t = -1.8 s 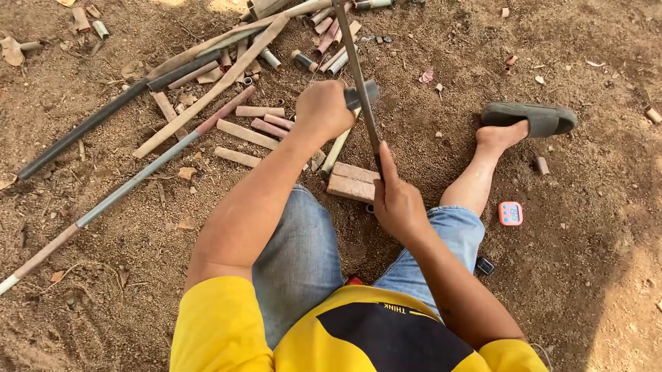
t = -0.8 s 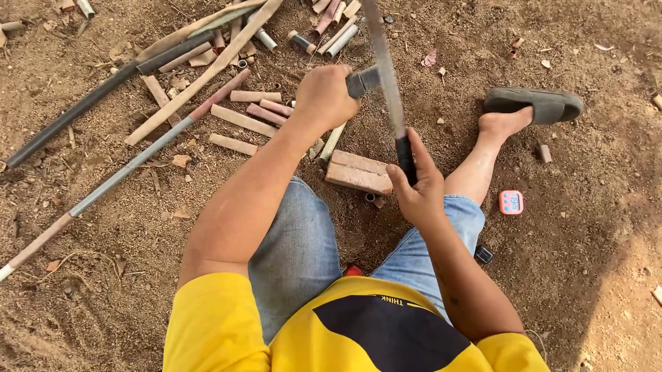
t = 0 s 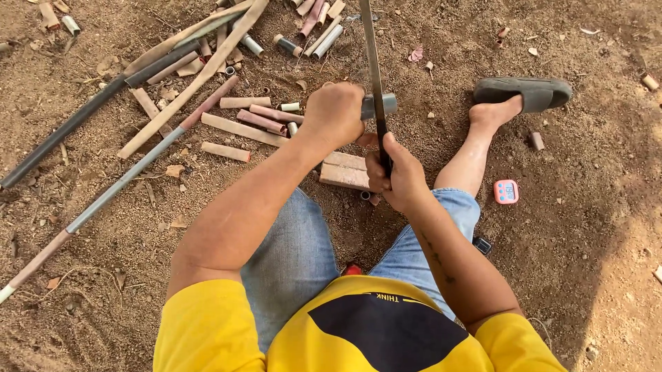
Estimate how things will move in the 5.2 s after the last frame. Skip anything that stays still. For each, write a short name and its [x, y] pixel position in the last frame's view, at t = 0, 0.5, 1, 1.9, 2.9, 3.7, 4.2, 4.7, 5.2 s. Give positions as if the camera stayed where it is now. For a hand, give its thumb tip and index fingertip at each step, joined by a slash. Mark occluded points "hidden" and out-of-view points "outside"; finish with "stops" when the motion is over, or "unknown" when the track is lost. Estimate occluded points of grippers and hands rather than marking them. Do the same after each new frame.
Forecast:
long knife with black handle: [376, 88] [374, 106] [357, 123] [369, 120] [351, 104] [347, 99] [355, 94] [360, 93] [350, 98]
short dark gray pipe piece: [370, 106] [366, 98] [335, 98] [354, 114] [336, 79] [338, 86] [350, 103] [356, 104] [340, 92]
left hand: [354, 115]/[353, 109] [342, 110]/[349, 102] [332, 102]/[328, 94] [342, 124]/[341, 115] [322, 96]/[325, 83] [321, 97]/[321, 94] [333, 114]/[341, 106] [342, 116]/[347, 105] [333, 107]/[334, 96]
right hand: [393, 134]/[362, 138] [389, 145]/[367, 158] [376, 170]/[357, 183] [385, 149]/[363, 164] [376, 164]/[358, 179] [375, 168]/[356, 182] [374, 155]/[353, 164] [380, 152]/[359, 158] [375, 165]/[355, 177]

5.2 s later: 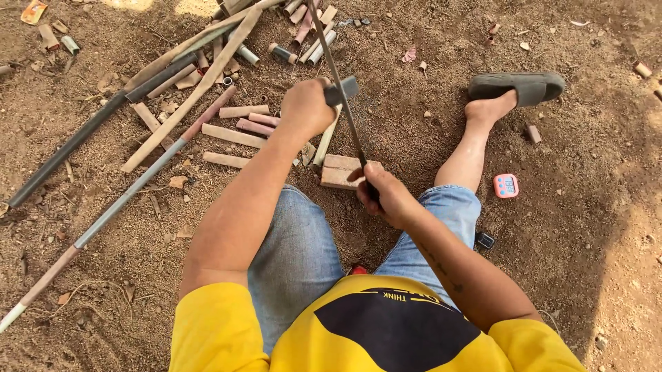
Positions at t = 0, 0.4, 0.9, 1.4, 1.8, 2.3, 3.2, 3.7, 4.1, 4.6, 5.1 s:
long knife with black handle: [343, 98] [347, 95] [345, 96] [362, 79] [345, 94] [357, 97] [343, 119] [363, 101] [362, 97] [357, 93] [350, 113]
short dark gray pipe piece: [334, 93] [340, 93] [341, 99] [360, 113] [338, 87] [351, 102] [321, 95] [357, 108] [357, 108] [351, 98] [338, 93]
left hand: [328, 108]/[328, 97] [333, 110]/[332, 100] [331, 115]/[333, 104] [344, 122]/[346, 118] [333, 102]/[330, 94] [327, 118]/[334, 107] [318, 106]/[317, 94] [338, 120]/[342, 110] [334, 121]/[340, 108] [333, 115]/[337, 103] [321, 105]/[325, 100]
right hand: [371, 163]/[352, 176] [370, 157]/[351, 175] [372, 160]/[355, 175] [381, 144]/[360, 157] [369, 161]/[354, 174] [377, 153]/[357, 172] [367, 167]/[350, 187] [383, 150]/[363, 169] [382, 148]/[364, 167] [378, 149]/[358, 168] [371, 173]/[356, 190]

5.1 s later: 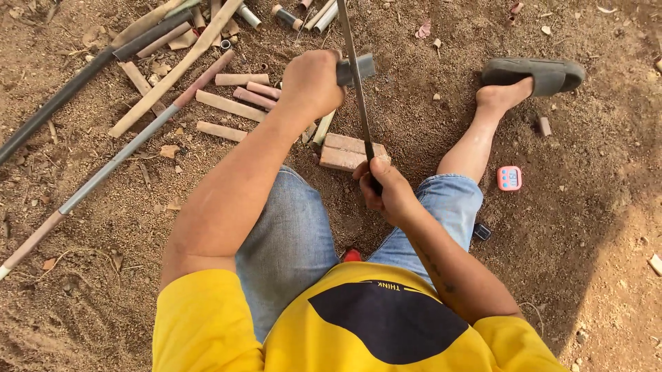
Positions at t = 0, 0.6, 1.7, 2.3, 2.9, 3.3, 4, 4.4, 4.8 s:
long knife with black handle: [359, 93] [378, 68] [369, 81] [347, 70] [354, 55] [354, 52] [349, 59] [352, 52] [358, 44]
short dark gray pipe piece: [348, 70] [371, 92] [349, 60] [332, 54] [351, 82] [352, 85] [333, 45] [343, 58] [354, 71]
left hand: [328, 83]/[333, 77] [346, 103]/[353, 95] [331, 70]/[333, 68] [315, 69]/[316, 67] [330, 96]/[334, 90] [332, 98]/[338, 93] [330, 65]/[324, 60] [334, 76]/[331, 70] [339, 87]/[335, 89]
right hand: [376, 159]/[358, 176] [391, 131]/[368, 150] [384, 156]/[379, 149] [379, 172]/[382, 134] [381, 147]/[383, 105] [377, 144]/[381, 102] [374, 162]/[378, 114] [377, 154]/[379, 106] [378, 145]/[387, 100]

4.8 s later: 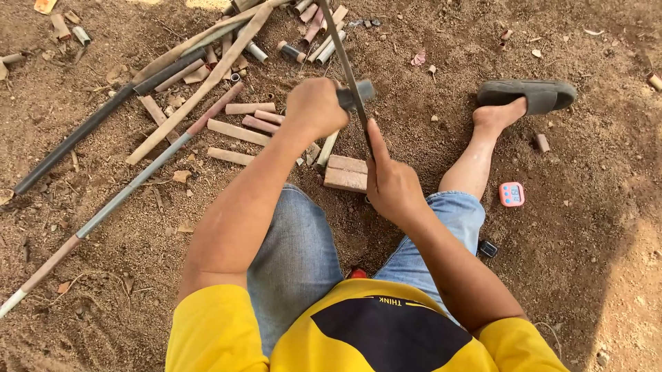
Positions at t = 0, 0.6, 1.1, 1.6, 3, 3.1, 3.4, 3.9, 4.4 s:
long knife with black handle: [349, 72] [337, 94] [341, 92] [380, 100] [356, 84] [344, 91] [355, 69] [331, 90] [344, 75]
short dark gray pipe piece: [348, 96] [325, 82] [331, 88] [330, 85] [347, 93] [331, 81] [354, 102] [320, 89] [343, 102]
left hand: [334, 111]/[330, 113] [310, 102]/[309, 97] [316, 105]/[314, 100] [326, 103]/[322, 97] [334, 93]/[329, 92] [321, 81]/[314, 78] [345, 105]/[342, 102] [307, 95]/[306, 95] [328, 105]/[330, 105]
right hand: [373, 163]/[379, 121] [371, 188]/[373, 150] [372, 184]/[375, 143] [388, 184]/[402, 137] [376, 172]/[384, 128] [371, 180]/[376, 136] [381, 155]/[384, 108] [360, 177]/[357, 135] [369, 164]/[369, 123]

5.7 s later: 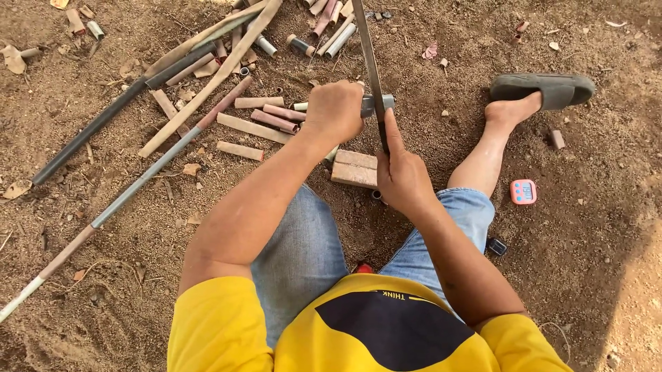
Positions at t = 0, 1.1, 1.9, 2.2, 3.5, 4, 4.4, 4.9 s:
long knife with black handle: [372, 72] [356, 100] [357, 102] [356, 102] [348, 101] [370, 92] [368, 89] [369, 83]
short dark gray pipe piece: [369, 104] [341, 78] [342, 77] [341, 76] [332, 75] [364, 99] [363, 100] [362, 90]
left hand: [352, 109]/[350, 107] [331, 85]/[331, 86] [330, 94]/[332, 82] [331, 87]/[330, 82] [321, 89]/[318, 80] [345, 113]/[347, 104] [344, 113]/[344, 104] [343, 106]/[347, 97]
right hand: [386, 158]/[396, 111] [385, 167]/[361, 162] [379, 166]/[357, 170] [382, 166]/[360, 168] [379, 166]/[358, 170] [394, 149]/[370, 153] [391, 148]/[369, 154] [390, 144]/[367, 149]

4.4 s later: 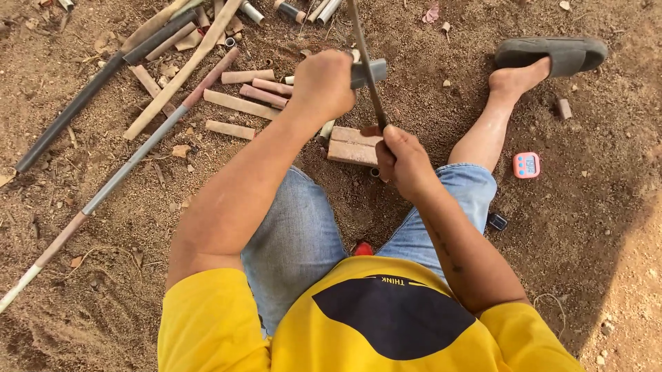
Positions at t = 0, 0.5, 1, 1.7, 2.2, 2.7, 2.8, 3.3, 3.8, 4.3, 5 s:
long knife with black handle: [365, 62] [366, 55] [348, 76] [356, 74] [341, 80] [356, 85] [358, 84] [343, 96] [367, 77] [362, 59] [366, 55]
short dark gray pipe piece: [360, 74] [359, 63] [333, 48] [345, 51] [316, 26] [343, 75] [344, 74] [319, 57] [359, 79] [353, 57] [362, 72]
left hand: [340, 89]/[340, 79] [340, 81]/[343, 71] [321, 63]/[321, 55] [332, 70]/[335, 53] [302, 49]/[305, 28] [326, 88]/[336, 68] [332, 85]/[339, 74] [313, 74]/[317, 53] [336, 93]/[341, 79] [337, 79]/[339, 65] [340, 88]/[346, 74]
right hand: [390, 127]/[367, 133] [389, 123]/[364, 128] [376, 151]/[356, 155] [378, 137]/[357, 144] [375, 152]/[355, 158] [376, 141]/[355, 146] [377, 137]/[353, 144] [367, 153]/[344, 158] [386, 132]/[362, 139] [384, 129]/[365, 136] [388, 122]/[366, 129]

